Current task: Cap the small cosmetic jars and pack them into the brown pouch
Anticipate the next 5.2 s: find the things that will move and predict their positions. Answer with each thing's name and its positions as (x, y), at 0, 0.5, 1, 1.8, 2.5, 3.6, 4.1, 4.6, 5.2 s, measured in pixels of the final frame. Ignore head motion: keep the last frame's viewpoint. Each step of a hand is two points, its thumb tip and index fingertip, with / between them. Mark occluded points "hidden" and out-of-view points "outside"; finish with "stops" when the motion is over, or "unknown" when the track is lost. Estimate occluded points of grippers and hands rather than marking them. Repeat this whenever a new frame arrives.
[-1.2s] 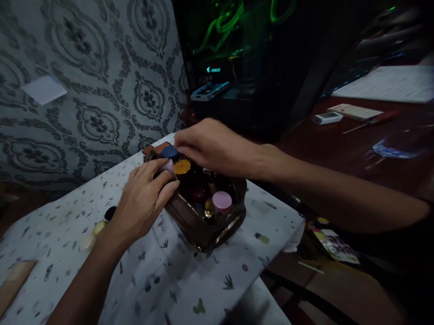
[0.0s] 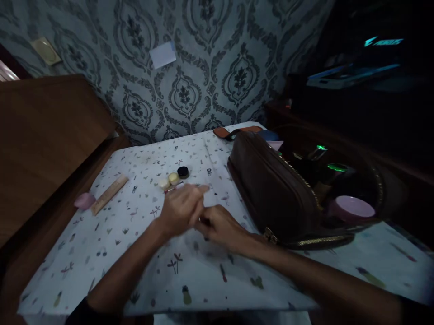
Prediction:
pink lip gloss tube: (174, 188) hidden hidden hidden (196, 222) hidden hidden hidden (219, 208)
left hand: (200, 198)/(206, 193) (188, 173)/(183, 168) (185, 187)/(180, 186) (197, 198)/(192, 202) (215, 184)/(203, 196) (346, 237)/(363, 216) (266, 208)/(266, 199) (283, 199)/(310, 180) (227, 175)/(225, 177)
right hand: (195, 222)/(202, 229) (190, 201)/(191, 207) (191, 209)/(191, 214) (194, 193)/(193, 197) (206, 224)/(201, 214) unknown

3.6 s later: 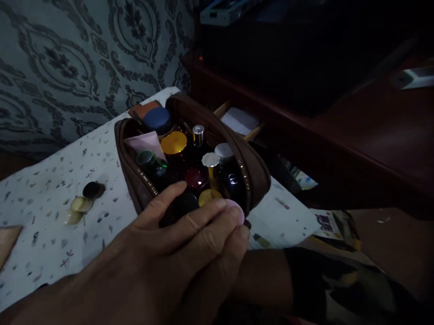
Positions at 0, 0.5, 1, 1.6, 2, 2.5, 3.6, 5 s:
pink lip gloss tube: hidden hidden hidden (79, 271) (45, 275) (14, 254) (8, 126) hidden
left hand: (199, 271)/(219, 226) (141, 242)/(141, 227) (136, 240)/(158, 204) (56, 234)/(89, 215) (44, 224)/(87, 212) unknown

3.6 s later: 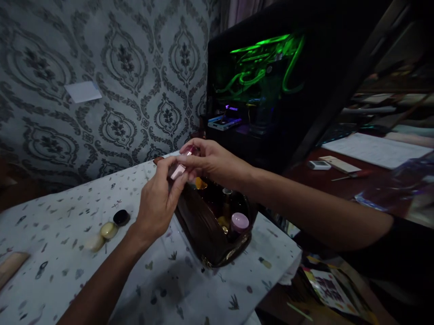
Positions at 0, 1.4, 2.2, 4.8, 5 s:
left hand: (184, 173)/(178, 158) (197, 166)/(186, 180) (197, 167)/(188, 181) (170, 192)/(172, 172) (129, 209)/(129, 196)
right hand: (171, 160)/(182, 152) (200, 168)/(196, 168) (196, 167)/(193, 164) (199, 165)/(193, 164) (189, 158)/(189, 157)

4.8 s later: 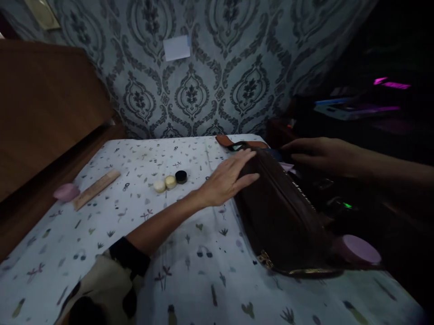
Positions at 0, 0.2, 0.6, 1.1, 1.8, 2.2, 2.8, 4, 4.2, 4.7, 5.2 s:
small black-lidded jar: (181, 177) (181, 177) (181, 177) (187, 189) (182, 212) (185, 212) (197, 217) (208, 233) (208, 224) (202, 211) (197, 211)
left hand: (252, 174)/(259, 152) (195, 174)/(194, 162) (179, 186)/(180, 174) (180, 191)/(182, 176) (185, 196)/(190, 180) (175, 179)/(190, 182) (176, 187)/(189, 195) (212, 235)/(217, 219) (210, 225)/(214, 210) (201, 199)/(196, 202) (203, 211)/(194, 192)
right hand: (292, 155)/(280, 152) (293, 141)/(286, 141) (196, 199)/(186, 188) (185, 195)/(186, 184) (183, 201)/(188, 185) (192, 193)/(187, 189) (191, 223)/(189, 205) (205, 199)/(191, 214) (207, 197)/(198, 207) (221, 214)/(193, 207) (191, 228)/(198, 200)

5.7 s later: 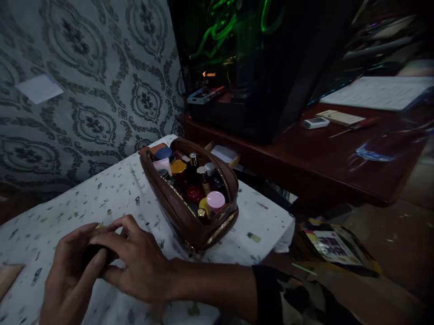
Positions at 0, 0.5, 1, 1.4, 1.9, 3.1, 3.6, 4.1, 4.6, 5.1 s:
small black-lidded jar: (97, 256) (106, 247) (169, 169) (186, 166) hidden hidden hidden hidden hidden hidden
small yellow-lidded jar: (97, 232) (97, 232) (97, 232) (97, 232) (97, 232) (97, 232) (97, 232) (109, 246) (111, 242) (114, 248)
right hand: (91, 273)/(84, 241) (97, 264)/(87, 234) (160, 184)/(157, 163) (186, 179)/(177, 162) (191, 184)/(184, 182) (141, 215)/(166, 223) (106, 245)/(101, 231) (106, 258)/(103, 246) (102, 258)/(106, 244) (106, 264)/(108, 252)

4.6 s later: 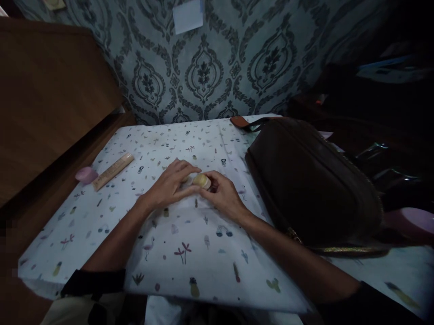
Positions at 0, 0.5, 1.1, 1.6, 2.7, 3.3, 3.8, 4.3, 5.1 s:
small yellow-lidded jar: (203, 181) (204, 187) (205, 188) (201, 191) (193, 186) (193, 180) outside (386, 198) (367, 206)
left hand: (198, 184)/(200, 173) (207, 188)/(202, 185) (206, 185)/(204, 184) (199, 179)/(202, 186) unknown
right hand: (198, 189)/(199, 180) (200, 195)/(201, 187) (197, 196)/(202, 188) (198, 196)/(194, 196) (198, 173)/(190, 194) (214, 168)/(199, 172) (204, 179)/(211, 193) (200, 185)/(208, 193) (200, 184)/(211, 196)

